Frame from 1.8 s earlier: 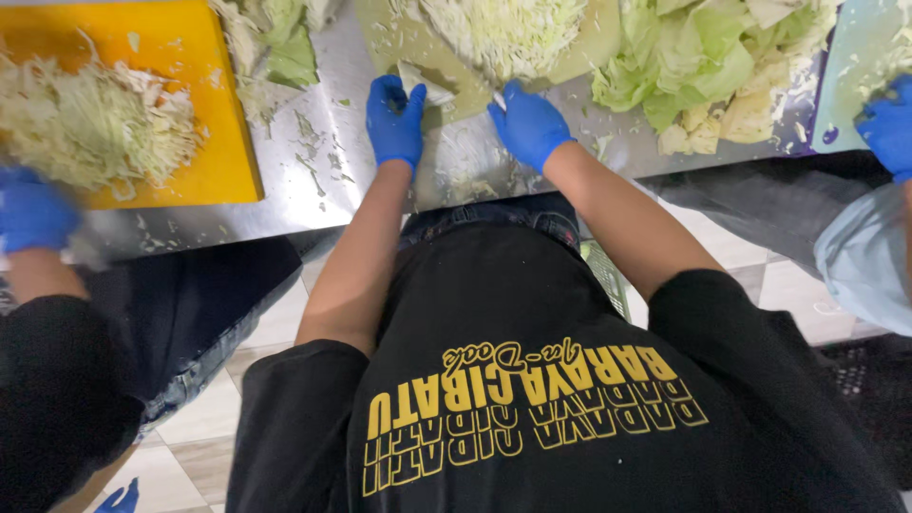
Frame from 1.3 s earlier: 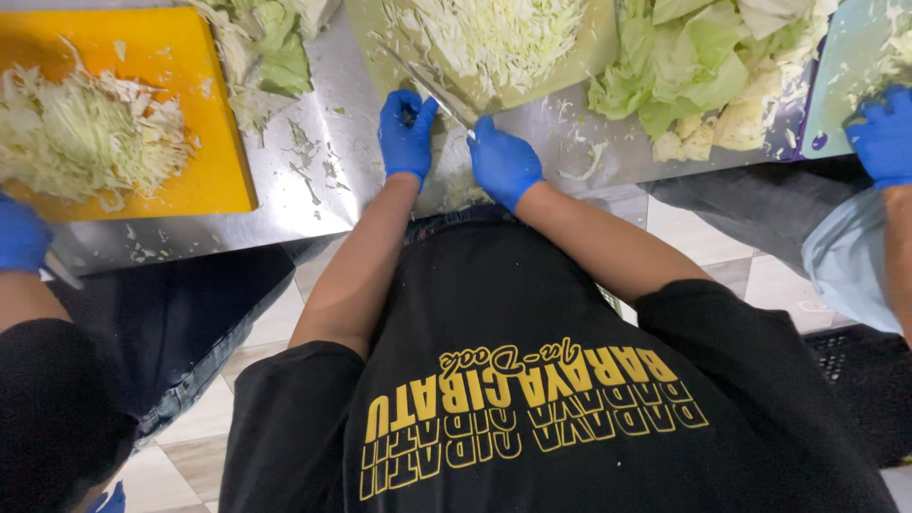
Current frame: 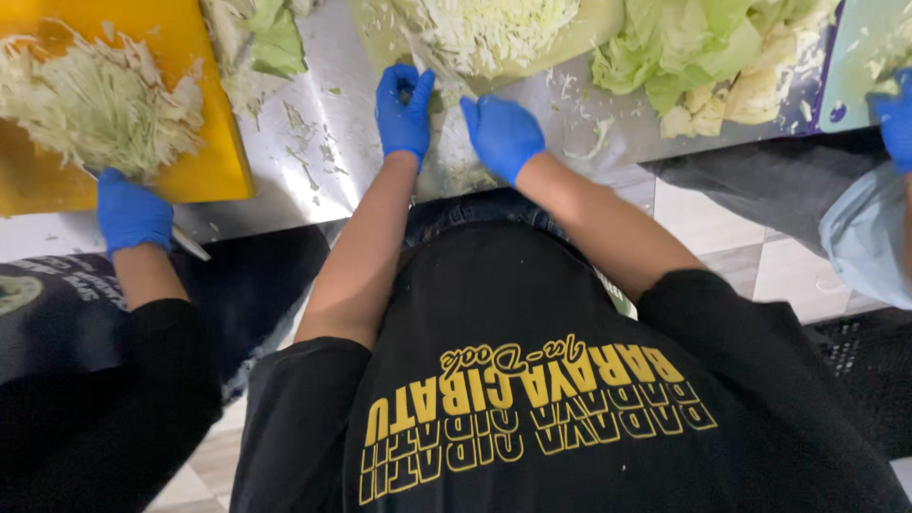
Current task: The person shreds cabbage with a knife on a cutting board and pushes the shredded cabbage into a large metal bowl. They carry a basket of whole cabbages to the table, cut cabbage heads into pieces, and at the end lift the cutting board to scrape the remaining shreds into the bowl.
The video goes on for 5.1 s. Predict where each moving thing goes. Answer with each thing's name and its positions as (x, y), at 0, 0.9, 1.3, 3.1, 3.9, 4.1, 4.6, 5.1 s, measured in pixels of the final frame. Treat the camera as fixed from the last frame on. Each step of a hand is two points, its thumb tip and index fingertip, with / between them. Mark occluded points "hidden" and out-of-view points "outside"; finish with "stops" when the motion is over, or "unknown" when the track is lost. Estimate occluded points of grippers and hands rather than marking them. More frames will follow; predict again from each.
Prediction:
red-handled knife: (447, 77) (486, 115) (486, 123) stops
light green cutting board: (487, 34) (487, 34) outside outside outside outside stops
pile of shredded cabbage: (496, 26) (496, 26) outside hidden hidden hidden hidden hidden
small cabbage core piece: (425, 78) (311, 45) hidden hidden hidden hidden hidden hidden
left hand: (429, 71)/(415, 78) (313, 12)/(315, 15) (338, 50)/(297, 60) outside (385, 87)/(403, 103) (414, 102)/(410, 117) (410, 158)/(413, 161) (428, 272)/(432, 267)
right hand: (466, 103)/(481, 121) (509, 131)/(534, 125) (545, 44)/(559, 18) outside (576, 3)/(562, 1) (563, 6)/(572, 19) (475, 90)/(483, 91) (460, 117)/(475, 110)

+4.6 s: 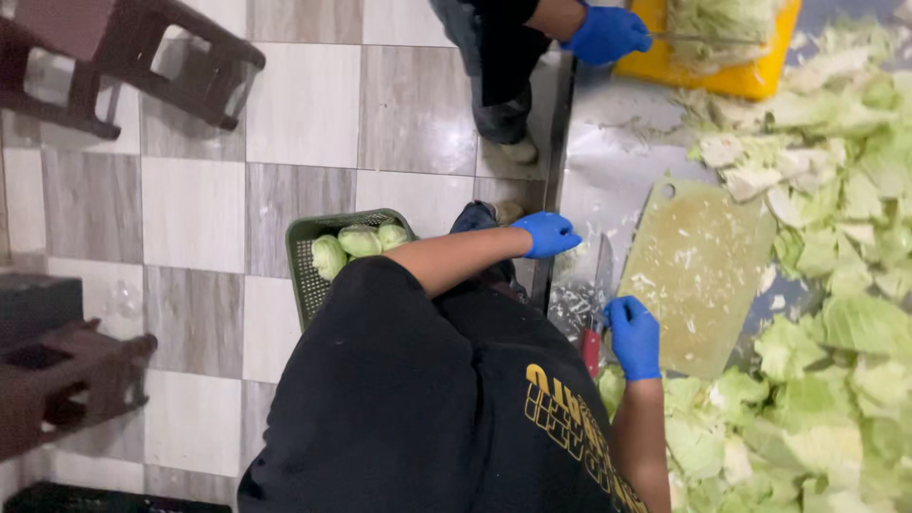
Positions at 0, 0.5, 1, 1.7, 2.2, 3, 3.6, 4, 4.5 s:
left hand: (583, 239)/(570, 237) (463, 217)/(458, 218) (450, 205)/(446, 209) (526, 230)/(522, 227) (601, 230)/(585, 223) (559, 248)/(562, 244) (564, 258)/(572, 252) (477, 203)/(484, 194) (356, 133)/(374, 123)
right hand: (616, 304)/(609, 308) (590, 284)/(587, 295) (590, 284)/(594, 273) (590, 282)/(590, 294) (581, 344)/(602, 355) (336, 180)/(330, 167) (292, 171)/(286, 165) (180, 163)/(184, 147) (186, 190)/(188, 179)

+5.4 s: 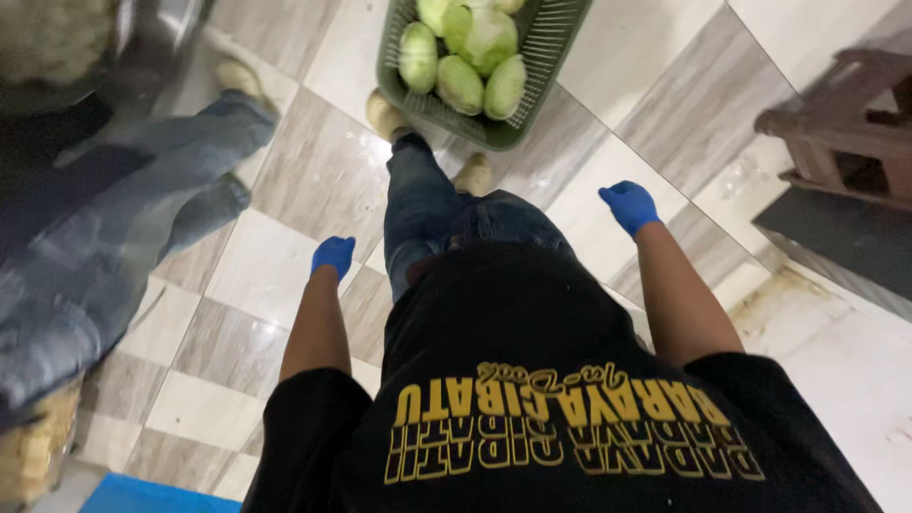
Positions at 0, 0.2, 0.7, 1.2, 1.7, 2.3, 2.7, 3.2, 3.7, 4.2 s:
pale green cabbage head: (504, 87) (504, 87) (503, 94) (487, 71) (501, 86) outside hidden hidden hidden hidden
left hand: (360, 228)/(350, 238) (379, 187)/(369, 187) (450, 88)/(398, 62) (430, 74)/(410, 71) (499, 105)/(507, 137) outside unknown
right hand: (596, 186)/(604, 194) (584, 175)/(608, 173) (485, 84)/(508, 80) (455, 54)/(484, 45) (492, 67)/(498, 55) (513, 95)/(521, 78) (529, 192)/(536, 196) (547, 201)/(555, 208) (499, 84)/(507, 80) (452, 93)/(476, 57)

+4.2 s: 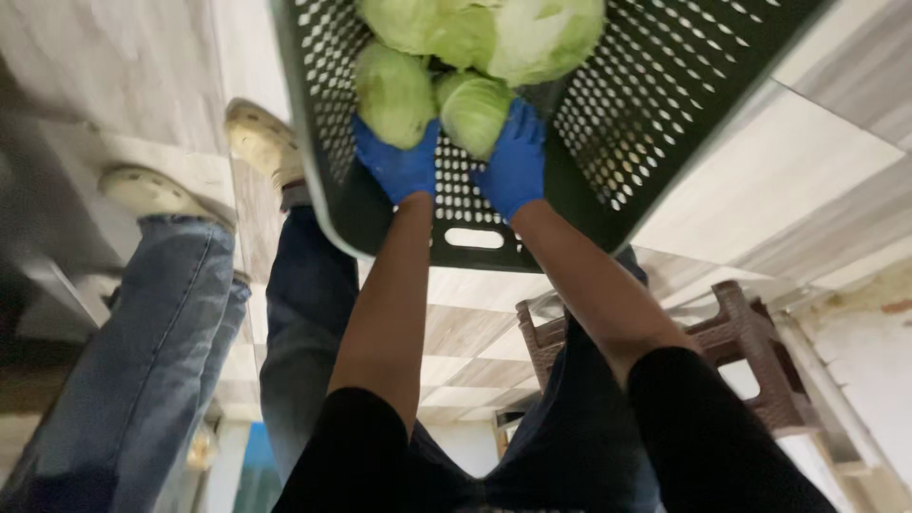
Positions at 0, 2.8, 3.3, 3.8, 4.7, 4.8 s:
round green cabbage head: (406, 19) hidden outside (301, 442) outside outside
loose-leafed cabbage head: (527, 34) (562, 21) (537, 81) (662, 348) hidden hidden
right hand: (481, 129)/(524, 43) (548, 53)/outside (504, 78)/outside (698, 328)/(688, 263) unknown

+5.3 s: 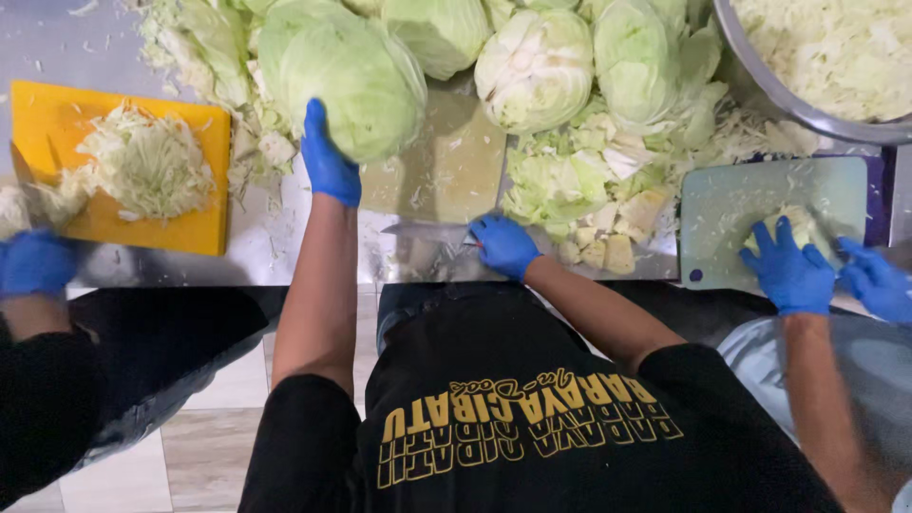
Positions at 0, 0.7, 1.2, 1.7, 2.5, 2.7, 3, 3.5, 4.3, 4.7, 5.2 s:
red-handled knife: (445, 232) (514, 186) (513, 175) (506, 143) (495, 222) (488, 237) (477, 234) (439, 199) (479, 235) (486, 260) (485, 224)
light green cutting board: (435, 160) (435, 160) (435, 160) (408, 178) (421, 184) stops
round green cabbage head: (345, 83) (447, 198) (459, 193) (459, 193) (461, 191) (467, 188) (475, 187) (480, 198) (475, 209) (461, 208) (463, 191)
left hand: (310, 98)/(323, 79) (435, 242)/(450, 210) (398, 196)/(350, 172) (403, 211)/(379, 194) (435, 192)/(413, 176) (440, 192)/(423, 174) (450, 197)/(426, 174) (458, 218)/(429, 181) (470, 161)/(466, 156) (465, 152)/(454, 155) (474, 223)/(446, 170)
right hand: (480, 244)/(473, 230) (527, 229)/(536, 235) (518, 214)/(521, 208) (517, 175)/(525, 167) (537, 278)/(534, 242) (531, 291)/(529, 257) (519, 290)/(519, 253) (470, 224)/(480, 220) (510, 283)/(505, 249) (494, 275)/(500, 269) (501, 239)/(514, 238)

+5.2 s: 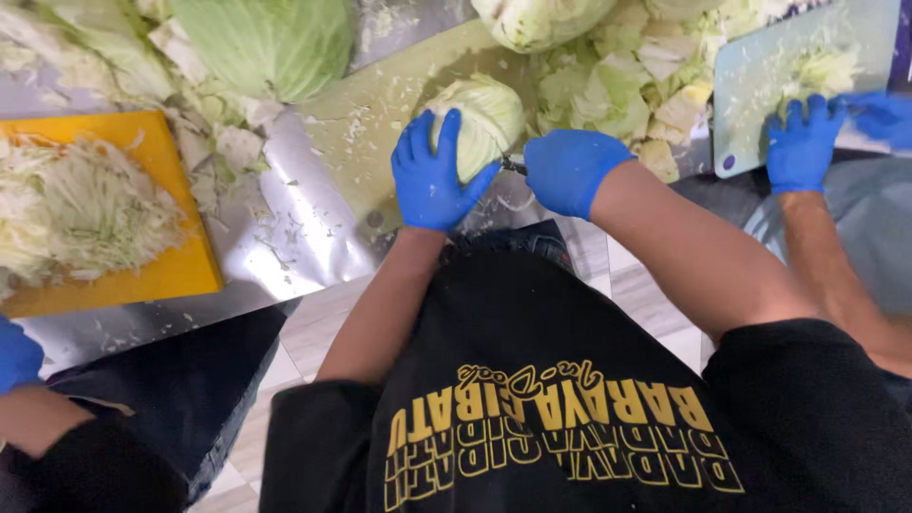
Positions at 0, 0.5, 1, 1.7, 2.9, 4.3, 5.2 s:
red-handled knife: (513, 165) (475, 150) (489, 183) (538, 184) (492, 142) (433, 161) (525, 153)
round green cabbage head: (470, 128) (410, 83) (409, 126) (414, 144) (411, 182) (430, 162) (438, 139)
left hand: (498, 167)/(455, 112) (377, 56)/(346, 55) (354, 95)/(364, 112) (352, 126)/(348, 141) (371, 178)/(344, 142) (434, 197)/(380, 174) (445, 177)/(400, 142)
right hand: (534, 178)/(545, 172) (508, 170)/(516, 169) (527, 210)/(538, 203) (568, 231)/(574, 211) (495, 151)/(509, 154) (464, 196)/(472, 185) (531, 192)/(540, 177)

